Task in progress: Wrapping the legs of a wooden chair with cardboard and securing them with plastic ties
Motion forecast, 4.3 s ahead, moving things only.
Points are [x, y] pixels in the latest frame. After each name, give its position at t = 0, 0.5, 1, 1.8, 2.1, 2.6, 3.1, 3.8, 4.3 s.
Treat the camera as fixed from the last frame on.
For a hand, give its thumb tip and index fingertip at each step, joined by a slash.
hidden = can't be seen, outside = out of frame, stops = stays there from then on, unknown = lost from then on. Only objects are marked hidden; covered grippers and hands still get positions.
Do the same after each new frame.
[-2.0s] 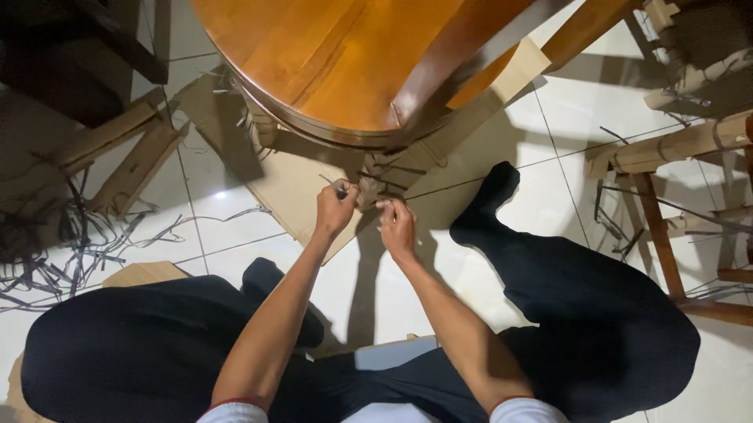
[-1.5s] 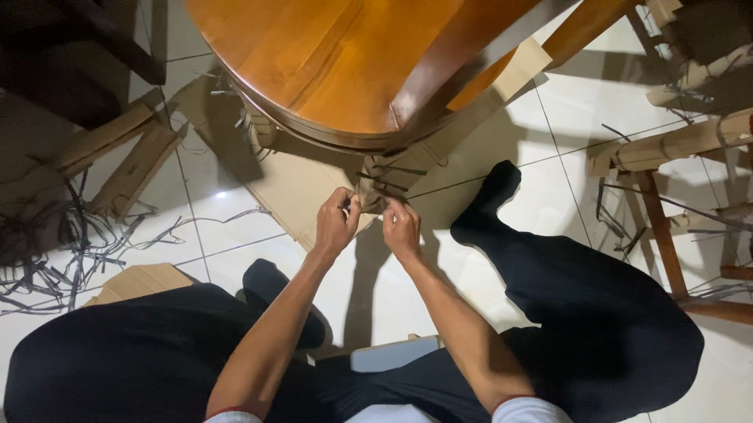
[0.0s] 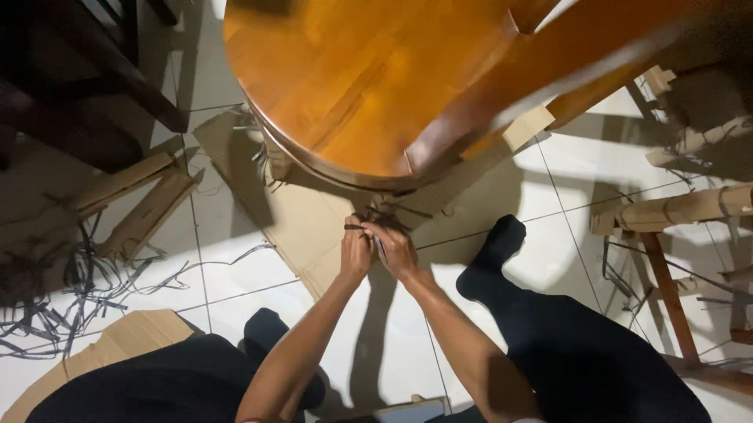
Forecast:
dark plastic tie: [362, 228] [368, 217] [368, 219] [372, 213] [375, 215] [376, 221] [372, 215] [368, 198] [373, 205]
left hand: [370, 232]/[365, 223] [370, 219]/[362, 208] [363, 222]/[365, 219] [361, 217]/[366, 207] [366, 218]/[367, 213] [374, 217]/[365, 216] [359, 207]/[362, 208] [337, 187]/[346, 189] [364, 201]/[362, 200]
right hand: [376, 237]/[361, 227] [375, 221]/[365, 215] [373, 218]/[366, 218] [374, 217]/[376, 213] [378, 221]/[378, 216] [378, 221]/[379, 222] [380, 219]/[380, 218] [392, 219]/[394, 230] [384, 214]/[389, 217]

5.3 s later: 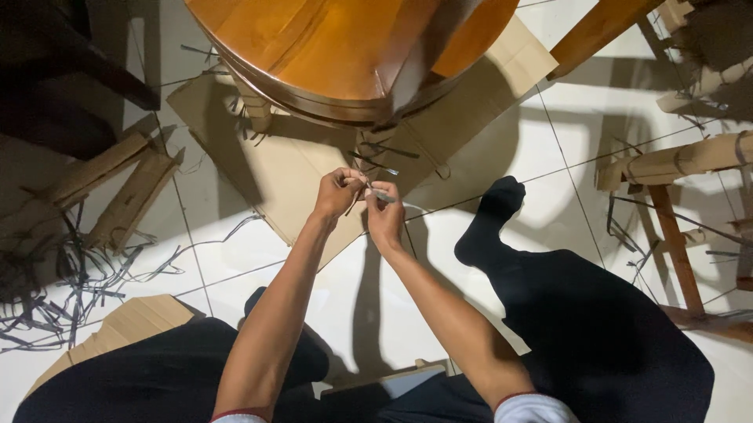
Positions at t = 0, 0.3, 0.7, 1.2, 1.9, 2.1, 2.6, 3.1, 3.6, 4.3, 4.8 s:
dark plastic tie: [367, 186] [364, 183] [363, 183] [362, 183] [362, 181] [362, 181] [368, 184] [378, 174] [378, 174] [378, 174] hidden
thin dark plastic tie: [222, 240] [222, 240] [222, 240] [222, 240] [222, 240] [222, 240] [222, 240] [222, 240] [213, 246] [320, 239] [387, 197]
left hand: [363, 181]/[361, 177] [365, 182]/[361, 176] [365, 182]/[363, 179] [362, 184]/[363, 181] [361, 183]/[359, 176] [357, 178]/[357, 175] [356, 176]/[356, 175] [298, 205]/[294, 199] [175, 261]/[154, 272] [340, 235]/[341, 219] [376, 193]/[362, 171]
right hand: [369, 193]/[372, 188] [368, 184]/[371, 185] [366, 179]/[375, 186] [365, 191]/[363, 182] [377, 177]/[371, 193] [380, 181]/[372, 193] [388, 185]/[375, 187] [333, 213]/[331, 214] [274, 248]/[269, 250] [350, 211]/[347, 211] [415, 175]/[414, 178]

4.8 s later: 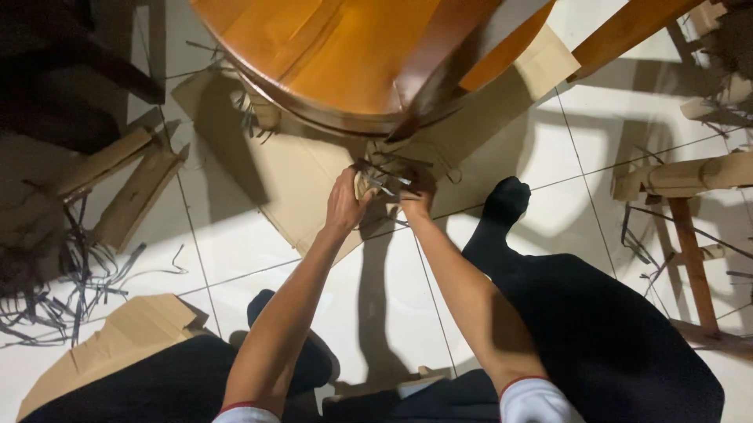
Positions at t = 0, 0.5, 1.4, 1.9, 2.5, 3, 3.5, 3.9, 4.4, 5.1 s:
thin dark plastic tie: [384, 195] [378, 192] [380, 188] [360, 183] [373, 223] [364, 210] [367, 203] [374, 192] [383, 192] [356, 185]
left hand: [372, 190]/[358, 167] [367, 188]/[359, 169] [364, 174]/[361, 174] [337, 200]/[340, 205] [375, 232]/[371, 235] [363, 193]/[370, 200] [351, 199]/[357, 200] [353, 178]/[356, 174] [362, 184]/[369, 180] [361, 185]/[363, 190]
right hand: [413, 171]/[412, 174] [394, 177]/[393, 169] [395, 186]/[399, 186] [385, 211]/[374, 200] [373, 205]/[369, 200] [369, 204]/[366, 204] [385, 218]/[383, 220] [415, 172]/[420, 173] [416, 168]/[430, 165] [369, 201]/[364, 192]

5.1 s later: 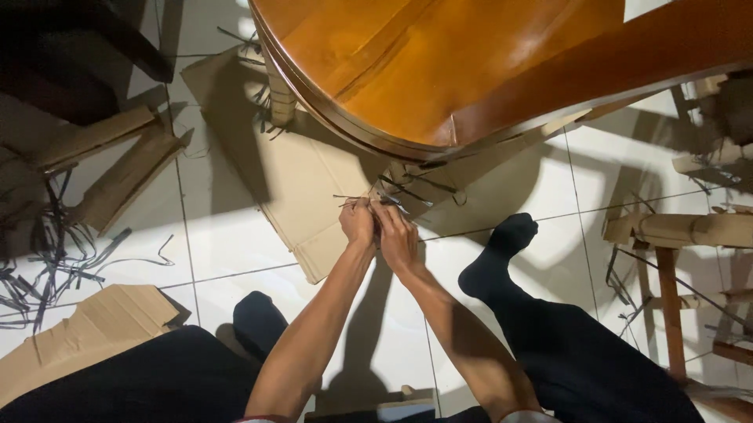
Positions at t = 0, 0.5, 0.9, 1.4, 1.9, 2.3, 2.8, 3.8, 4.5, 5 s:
thin dark plastic tie: [368, 200] [380, 198] [386, 209] [375, 208] [372, 227] [381, 216] [375, 213] [384, 214] [374, 205] [380, 209]
left hand: [369, 198]/[369, 202] [352, 178]/[355, 180] [340, 161]/[344, 163] [353, 206]/[354, 206] [368, 236]/[371, 233] [371, 229]/[385, 211] [366, 215]/[376, 206] [380, 219]/[371, 224] [342, 190]/[344, 188] [364, 205]/[365, 198]
right hand: [377, 216]/[374, 207] [412, 227]/[406, 229] [427, 208]/[421, 214] [392, 229]/[388, 230] [375, 222]/[371, 212] [384, 221]/[378, 220] [380, 227]/[375, 216] [383, 228]/[385, 225] [395, 222]/[394, 225] [391, 224]/[385, 222]

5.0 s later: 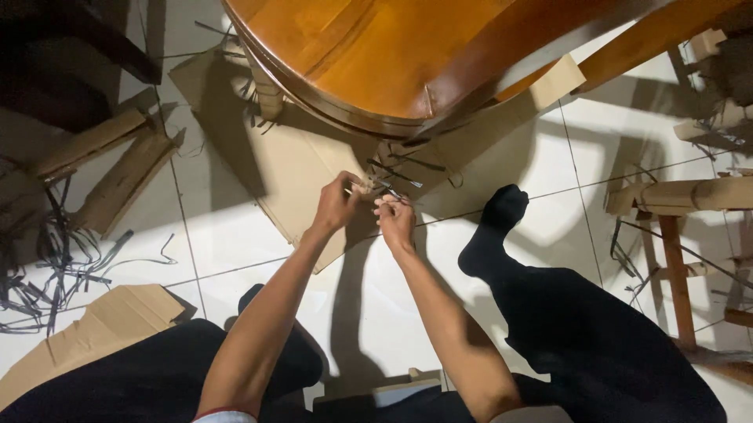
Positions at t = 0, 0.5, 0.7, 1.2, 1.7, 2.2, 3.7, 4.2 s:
left hand: [355, 189]/[356, 182] [365, 191]/[364, 191] [372, 196]/[367, 192] [371, 196]/[367, 193] [370, 197]/[370, 195] [369, 196]/[370, 195] [316, 190]/[315, 188] [117, 263]/[99, 260]
right hand: [383, 206]/[376, 204] [369, 203]/[365, 204] [371, 205]/[368, 205] [378, 201]/[379, 199] [373, 194]/[376, 196] [373, 203]/[371, 193] [355, 204]/[352, 204] [272, 261]/[267, 263]

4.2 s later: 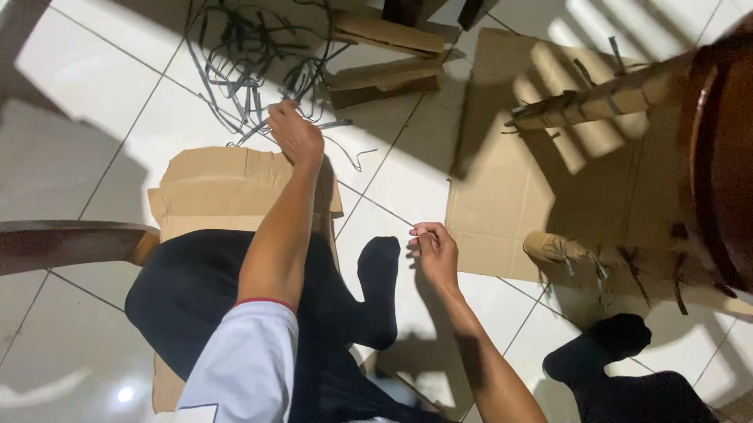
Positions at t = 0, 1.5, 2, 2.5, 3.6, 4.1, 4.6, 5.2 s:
long dark plastic tie: [286, 103] [320, 36] [288, 4] outside [363, 8] [569, 218] [552, 202] [534, 277]
left hand: [301, 121]/[294, 108] [314, 10]/[318, 2] outside outside outside [613, 199]/[596, 205] [556, 124]/[551, 129] [490, 231]/[501, 212]
right hand: [422, 230]/[415, 228] [481, 236]/[474, 230] [486, 234]/[481, 229] [493, 233]/[488, 228] [500, 236]/[495, 231] [514, 277]/[529, 224] [558, 253]/[539, 252] [556, 304]/[553, 297]

